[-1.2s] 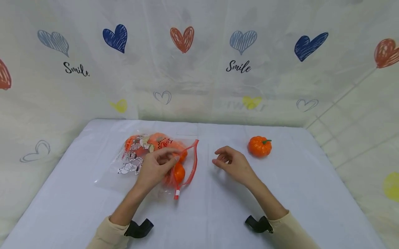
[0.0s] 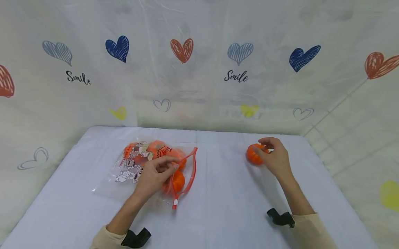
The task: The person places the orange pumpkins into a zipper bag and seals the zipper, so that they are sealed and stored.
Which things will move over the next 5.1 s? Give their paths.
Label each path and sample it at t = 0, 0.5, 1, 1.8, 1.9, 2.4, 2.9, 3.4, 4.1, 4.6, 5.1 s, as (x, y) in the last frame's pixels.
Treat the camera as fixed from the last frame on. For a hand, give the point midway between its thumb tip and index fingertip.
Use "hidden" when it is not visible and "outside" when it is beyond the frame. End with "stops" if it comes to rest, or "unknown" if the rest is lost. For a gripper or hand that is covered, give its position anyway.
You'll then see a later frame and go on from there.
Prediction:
small orange pumpkin: (256, 154) (257, 154) (258, 154) (251, 158) (249, 159) (242, 163) (231, 165) (222, 169) (209, 177) (199, 182) (190, 184)
right hand: (263, 145) (266, 147) (267, 149) (258, 157) (256, 158) (249, 162) (239, 164) (231, 170) (218, 178) (207, 182) (198, 184)

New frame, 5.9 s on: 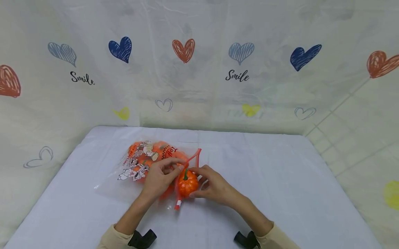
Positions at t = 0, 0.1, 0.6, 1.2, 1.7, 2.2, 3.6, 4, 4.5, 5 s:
small orange pumpkin: (187, 184) (186, 184) (184, 184) (181, 183) (171, 186) (170, 186) (170, 186) (170, 186) hidden hidden
left hand: (188, 166) (189, 166) (188, 164) (187, 163) (186, 161) (184, 160) (187, 162) (187, 164) (188, 166) (191, 179)
right hand: (193, 184) (191, 184) (190, 185) (186, 184) (187, 181) (185, 182) (187, 199) (188, 204) (193, 189) (196, 184)

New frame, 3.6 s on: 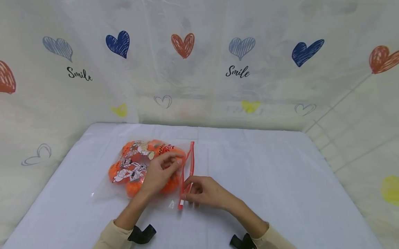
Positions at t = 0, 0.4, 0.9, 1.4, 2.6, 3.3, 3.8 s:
left hand: (187, 160) (187, 161) (188, 163) (191, 176) (194, 187) (194, 185) (192, 181)
right hand: (187, 196) (188, 201) (193, 187) (196, 182) (195, 178) stops

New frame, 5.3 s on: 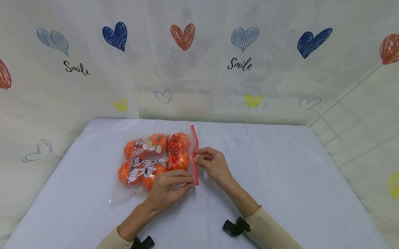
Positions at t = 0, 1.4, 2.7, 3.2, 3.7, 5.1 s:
left hand: (199, 185) (202, 176) (201, 178) (204, 183) (205, 183) (208, 188)
right hand: (200, 158) (201, 162) (200, 159) (202, 157) (203, 154) (206, 147)

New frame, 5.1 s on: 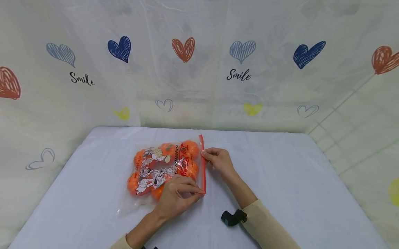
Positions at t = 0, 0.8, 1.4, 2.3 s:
right hand: (207, 153) (208, 150) (209, 147) (210, 143)

